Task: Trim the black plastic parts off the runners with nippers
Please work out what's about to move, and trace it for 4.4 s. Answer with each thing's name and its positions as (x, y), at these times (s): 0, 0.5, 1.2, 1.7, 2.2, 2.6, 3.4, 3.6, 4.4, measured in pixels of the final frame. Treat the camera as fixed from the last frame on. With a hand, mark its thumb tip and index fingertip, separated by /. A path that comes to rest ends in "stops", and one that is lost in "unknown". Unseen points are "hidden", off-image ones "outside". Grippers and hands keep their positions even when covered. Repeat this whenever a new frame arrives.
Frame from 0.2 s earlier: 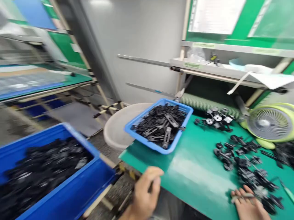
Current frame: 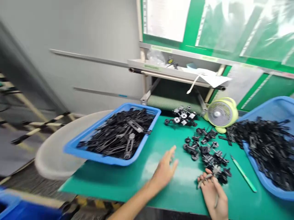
grey-handled nippers: (210, 178) (213, 173) (215, 175) (216, 175) stops
black plastic runner: hidden hidden hidden (182, 152) (178, 161) (184, 167) (173, 171) (169, 168) (185, 163)
black cylindrical plastic part: hidden hidden hidden hidden (171, 153) (175, 158) (166, 163) (155, 158) (176, 166)
black cylindrical plastic part: hidden hidden hidden (184, 156) (186, 168) (194, 172) (184, 173) (179, 172) (181, 164)
black plastic disc: hidden hidden hidden hidden (172, 166) (182, 174) (170, 182) (164, 178) hidden
black plastic disc: hidden hidden hidden hidden (183, 155) (186, 158) (176, 162) (173, 159) hidden
left hand: (175, 161)/(176, 148) (188, 121)/(190, 114) (181, 137)/(179, 128) (178, 148)/(179, 141) (174, 168)/(169, 151) (180, 156)/(176, 156) (169, 163)/(167, 167) (159, 157)/(157, 158) (188, 172)/(185, 168)

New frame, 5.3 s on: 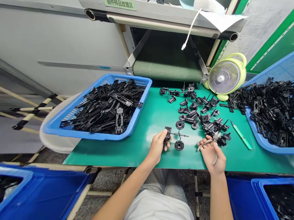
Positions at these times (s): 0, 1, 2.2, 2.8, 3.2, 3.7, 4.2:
grey-handled nippers: (213, 141) (181, 169) (201, 147) (191, 173) (187, 175) (190, 176) (193, 175)
black plastic runner: (179, 135) (168, 136) stops
black cylindrical plastic part: (167, 134) (169, 162) (185, 139) (174, 160) (172, 167) (178, 167) (183, 164)
black plastic disc: (179, 145) (164, 145) stops
black plastic disc: (180, 125) (167, 126) stops
left hand: (169, 130)/(171, 137) (168, 154)/(171, 167) (185, 136)/(186, 145) (173, 145)/(177, 155) (172, 148)/(177, 162) (175, 149)/(180, 162) (181, 148)/(185, 160)
right hand: (215, 142)/(209, 138) (184, 173)/(178, 155) (200, 150)/(199, 142) (192, 175)/(188, 159) (189, 179)/(184, 162) (196, 181)/(188, 165) (200, 180)/(192, 165)

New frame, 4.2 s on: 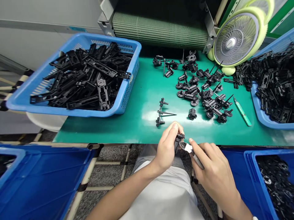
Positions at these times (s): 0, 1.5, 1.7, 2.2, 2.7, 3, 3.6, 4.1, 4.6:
grey-handled nippers: (190, 150) (215, 132) (201, 130) (180, 146) (176, 140) (174, 142) (174, 138) (182, 136) (206, 135)
black plastic runner: (163, 114) (163, 114) (163, 114) (165, 114) (178, 132) (176, 132) (176, 130) (189, 113) (188, 110)
black plastic disc: (159, 122) (159, 122) (159, 122) (152, 124) (166, 134) (165, 134) (165, 132) (152, 124) hidden
black plastic disc: (163, 103) (163, 103) (163, 103) (168, 102) (189, 126) (186, 128) (186, 125) (186, 120) (182, 118)
left hand: (177, 125)/(181, 137) (22, 179)/(28, 168) (159, 135)/(154, 121) (157, 116)/(155, 122) (158, 119)/(161, 132) (160, 120)/(159, 134) (155, 119)/(160, 130) (156, 115)/(151, 124) (188, 119)/(187, 116)
right hand: (196, 154)/(189, 141) (204, 133)/(208, 126) (196, 131)/(202, 124) (175, 153)/(172, 145) (169, 147)/(165, 145) (168, 147)/(169, 149) (166, 146)/(171, 148) (178, 142)/(179, 144) (202, 140)/(196, 138)

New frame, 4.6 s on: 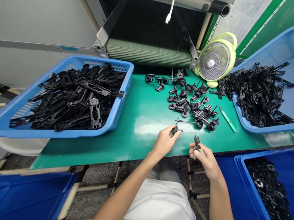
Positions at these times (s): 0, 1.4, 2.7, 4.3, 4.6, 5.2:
grey-handled nippers: (197, 145) (175, 155) (197, 127) hidden hidden (204, 126)
black plastic runner: (179, 122) (175, 148) (176, 125) outside hidden hidden
black plastic disc: (175, 130) (162, 149) (150, 132) hidden hidden hidden
left hand: (180, 131)/(180, 128) (161, 143)/(167, 144) (140, 124)/(146, 124) outside outside (159, 86)/(147, 75)
right hand: (194, 151)/(189, 148) (169, 162)/(169, 165) (194, 132)/(188, 132) unknown

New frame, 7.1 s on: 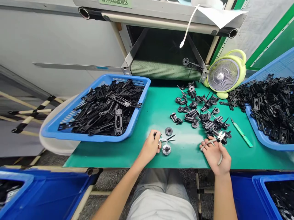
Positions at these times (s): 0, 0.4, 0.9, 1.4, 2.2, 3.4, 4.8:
grey-handled nippers: (219, 139) (219, 138) (178, 173) (181, 173) (205, 156) (206, 178) (180, 188)
black plastic runner with discs: (167, 140) (164, 137) (160, 136) stops
black cylindrical plastic part: (156, 135) (156, 131) (164, 163) (165, 164) (158, 139) (159, 185) (150, 190)
black cylindrical plastic part: (174, 117) (174, 117) (174, 117) (174, 117) (174, 117) (185, 185) (161, 171)
black plastic disc: (166, 149) (163, 146) stops
left hand: (161, 131)/(160, 135) (158, 133)/(156, 135) (164, 146)/(169, 159) (163, 147)/(170, 158) (167, 133)/(165, 136) (181, 192)/(187, 170) (166, 175)/(156, 175)
right hand: (220, 142)/(212, 138) (219, 142)/(211, 138) (180, 177)/(178, 158) (184, 178)/(183, 159) (199, 158)/(199, 149) (195, 184)/(193, 164) (182, 190)/(181, 169)

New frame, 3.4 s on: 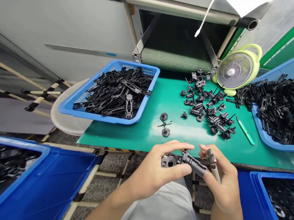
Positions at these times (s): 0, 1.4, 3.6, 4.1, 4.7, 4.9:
grey-handled nippers: (212, 161) (187, 169) (206, 141) (202, 146) (185, 162) (185, 161)
black plastic runner with discs: (164, 125) (164, 125) (164, 125) (171, 128) (188, 146) (187, 146)
black cylindrical plastic part: (170, 161) (161, 165) hidden hidden hidden hidden
black cylindrical plastic part: (194, 164) (172, 151) hidden hidden hidden hidden
black plastic disc: (166, 132) (166, 132) (166, 132) (164, 132) (177, 150) (176, 151)
left hand: (192, 168)/(196, 151) (175, 156)/(167, 153) (118, 160)/(121, 153) (162, 125)/(165, 132) (169, 139)/(176, 149) (170, 142)/(176, 152)
right hand: (201, 166)/(200, 149) (187, 171)/(190, 152) (200, 142)/(202, 135) (195, 149)/(193, 142) (178, 166)/(176, 164) (179, 164)/(177, 167)

